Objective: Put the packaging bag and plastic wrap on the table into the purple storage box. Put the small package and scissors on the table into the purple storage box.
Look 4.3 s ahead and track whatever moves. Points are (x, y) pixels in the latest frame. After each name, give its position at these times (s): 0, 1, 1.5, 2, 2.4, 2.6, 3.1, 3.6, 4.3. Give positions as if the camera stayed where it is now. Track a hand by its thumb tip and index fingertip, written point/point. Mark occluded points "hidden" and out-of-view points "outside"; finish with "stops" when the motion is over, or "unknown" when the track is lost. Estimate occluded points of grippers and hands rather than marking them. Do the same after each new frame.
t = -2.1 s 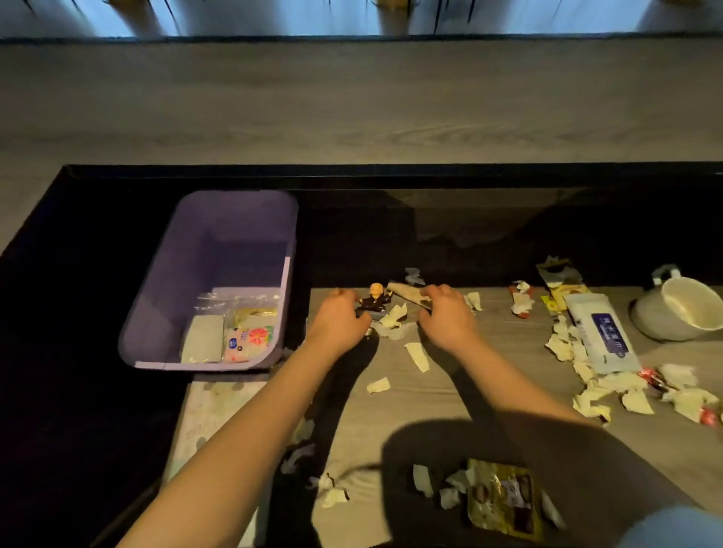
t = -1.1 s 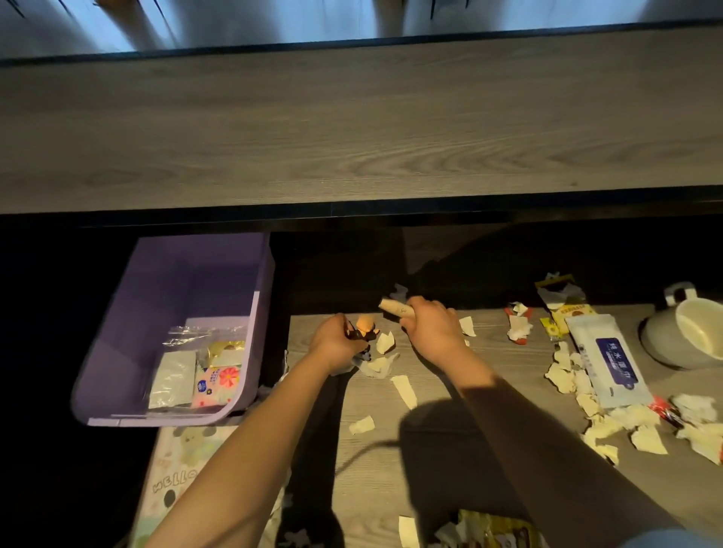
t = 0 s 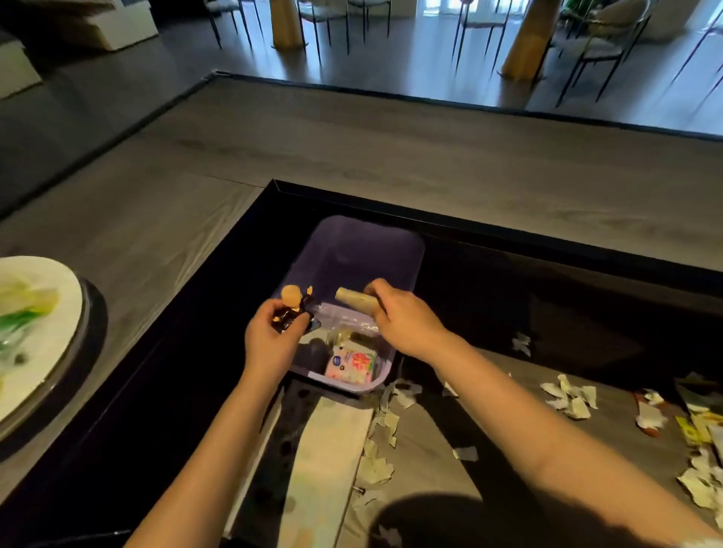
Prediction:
small black figurine with orange head: (289, 306) (318, 342) (319, 347) stops
beige oblong packet: (358, 301) (355, 341) stops
yellow snack pouch: outside outside outside outside outside outside outside (622, 518) (623, 485)
left hand: (308, 315)/(298, 304) (312, 351)/(305, 349) (338, 328)/(323, 321) (492, 427)/(479, 375) outside/(605, 512) outside outside outside/(644, 519) (674, 508)/(643, 476)
right hand: (370, 305)/(365, 292) (382, 319)/(374, 307) (391, 332)/(385, 314) (555, 435)/(551, 398) outside/(692, 532) outside outside outside outside

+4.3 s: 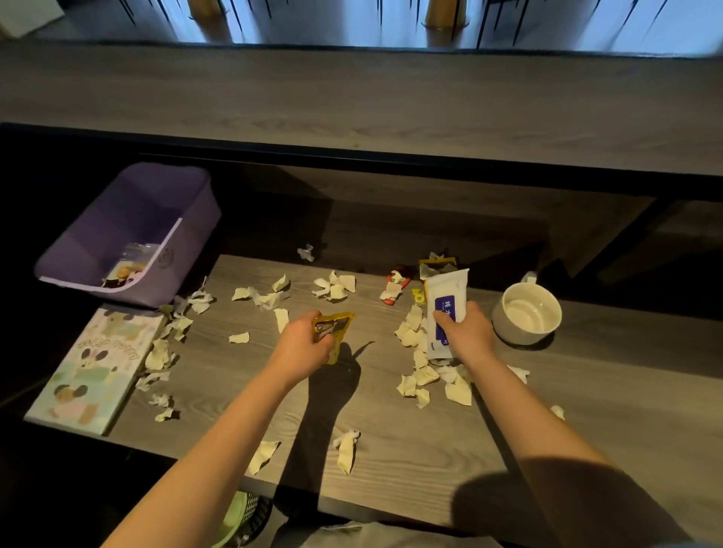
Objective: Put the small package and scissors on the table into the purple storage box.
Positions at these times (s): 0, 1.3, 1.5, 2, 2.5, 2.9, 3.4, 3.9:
yellow snack pouch: (331, 333) (28, 263) (29, 266) (27, 252) (63, 237) (49, 233) (67, 241) (116, 273)
white wet wipes pack with blue label: (446, 313) (125, 236) (115, 242) (135, 271) (125, 273) (130, 257) (151, 245) (149, 244)
left hand: (331, 333)/(326, 319) (17, 257)/(15, 246) (14, 260)/(17, 248) (19, 243)/(11, 232) (47, 227)/(49, 218) (33, 224)/(36, 219) (48, 230)/(54, 228) (106, 260)/(105, 249)
right hand: (436, 311)/(454, 307) (111, 242)/(128, 222) (109, 239)/(111, 223) (129, 257)/(133, 252) (122, 265)/(127, 244) (124, 252)/(140, 247) (165, 249)/(163, 238) (151, 249)/(152, 242)

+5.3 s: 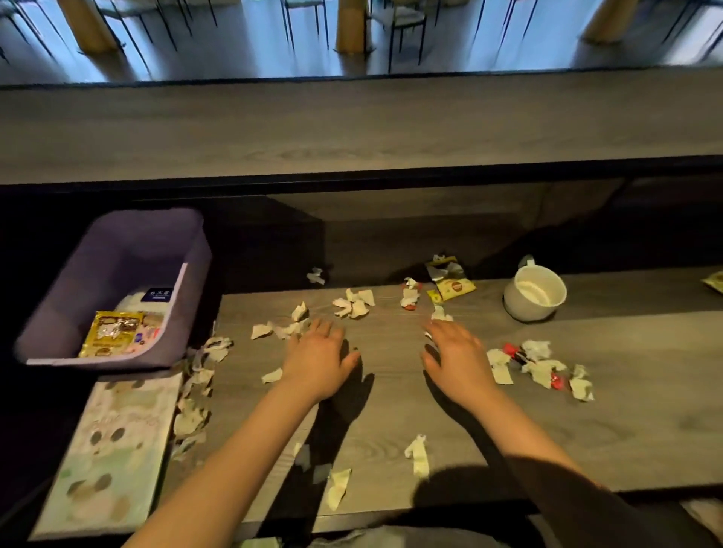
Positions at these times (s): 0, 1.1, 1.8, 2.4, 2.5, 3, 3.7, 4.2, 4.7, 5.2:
red coffee stick sachet: (532, 365) (505, 331) (418, 300) (407, 299) (409, 302) (375, 307) (126, 322) (47, 296) (46, 308) (115, 327)
yellow snack pouch: (451, 278) (451, 278) (446, 277) (453, 286) (452, 285) (421, 283) (217, 298) (133, 293) (141, 334) (141, 328)
left hand: (358, 347)/(344, 322) (450, 346)/(435, 321) (411, 307)/(414, 313) (402, 305)/(403, 313) (404, 307)/(405, 314) (374, 309)/(379, 309) (138, 320)/(140, 330) (52, 296)/(61, 293) (48, 302)/(49, 294) (107, 326)/(113, 320)
right hand: (422, 349)/(422, 317) (490, 330)/(492, 337) (454, 282)/(465, 272) (452, 296)/(456, 296) (457, 295)/(459, 292) (428, 293)/(430, 292) (218, 288)/(218, 286) (142, 282)/(131, 272) (160, 323)/(159, 305) (139, 325)/(143, 315)

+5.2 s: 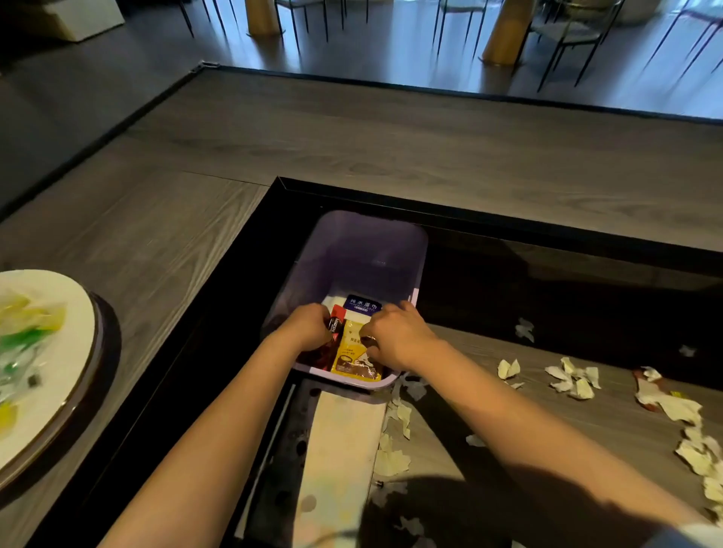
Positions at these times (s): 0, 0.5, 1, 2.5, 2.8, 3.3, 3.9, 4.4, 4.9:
red and white bottle opener: (647, 390) (647, 390) (647, 390) (649, 376) (665, 383) (692, 374) (514, 333) (339, 303) (325, 338)
tiny yellow packet: hidden hidden hidden (678, 402) (711, 399) outside (579, 349) (420, 312) (383, 319)
left hand: (329, 333)/(328, 325) (349, 321)/(337, 315) (534, 373)/(519, 337) (651, 391)/(632, 391) (657, 383)/(646, 387) (682, 378)/(670, 393) (497, 341)/(498, 349) (344, 300)/(337, 320) (336, 337)/(331, 327)
right hand: (366, 345)/(362, 331) (414, 340)/(406, 320) (600, 393)/(589, 366) (677, 402)/(671, 396) (699, 399)/(699, 401) (721, 385)/(704, 385) (573, 347)/(570, 349) (416, 312)/(416, 313) (386, 314)/(384, 313)

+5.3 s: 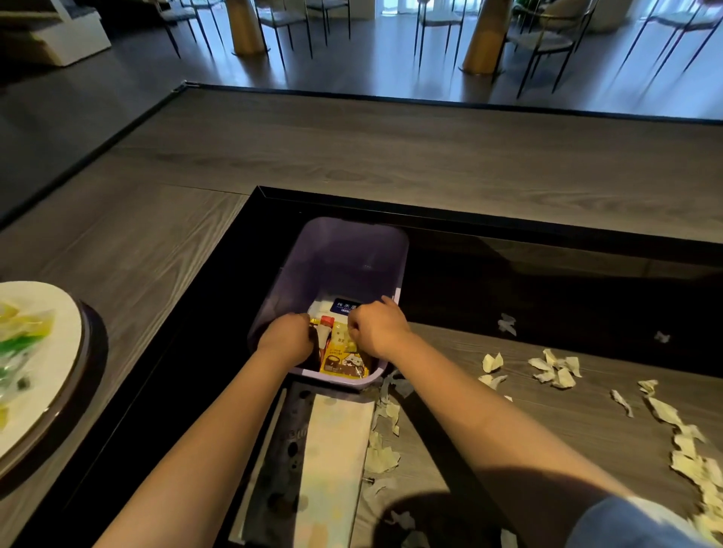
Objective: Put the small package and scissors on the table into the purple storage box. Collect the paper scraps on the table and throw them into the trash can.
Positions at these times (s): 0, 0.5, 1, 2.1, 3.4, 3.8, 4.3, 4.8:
bunch of torn paper scraps: (692, 459) (692, 459) (692, 459) (692, 459) (696, 489) (632, 482) (631, 475) (631, 475)
left hand: (307, 329)/(303, 328) (332, 314)/(323, 291) (407, 299)/(398, 268) (633, 442)/(621, 392) (673, 511)/(661, 459) (634, 476)/(613, 436) (628, 401)/(608, 359) (582, 366)/(551, 335)
right hand: (356, 324)/(353, 328) (360, 326)/(354, 302) (455, 308)/(453, 277) outside outside (676, 477)/(658, 433) (699, 400)/(696, 366) (662, 370)/(662, 365)

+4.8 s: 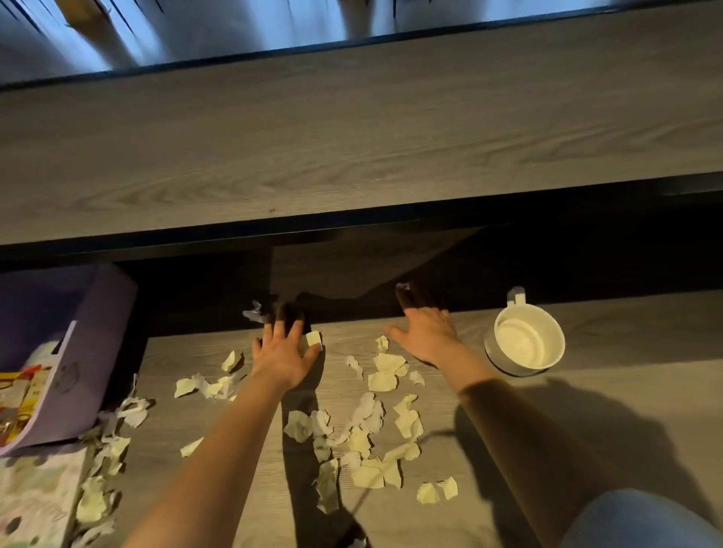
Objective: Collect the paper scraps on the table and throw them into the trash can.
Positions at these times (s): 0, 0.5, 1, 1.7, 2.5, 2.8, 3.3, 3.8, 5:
bunch of torn paper scraps: (366, 434) (359, 434) (355, 433) (355, 433) (352, 415) (337, 421) (324, 424) (361, 423) (332, 438)
left hand: (319, 340)/(298, 313) (319, 371)/(312, 341) (278, 360)/(266, 330) (194, 371)/(181, 342) (219, 432)/(220, 400) (237, 440)/(226, 399) (262, 447)/(253, 405) (313, 412)/(305, 369) (271, 423)/(266, 386)
right hand: (386, 325)/(403, 315) (358, 371)/(356, 334) (341, 352)/(342, 316) (228, 336)/(226, 301) (255, 422)/(248, 397) (275, 411)/(269, 372) (299, 423)/(302, 380) (384, 400)/(402, 354) (303, 414)/(296, 375)

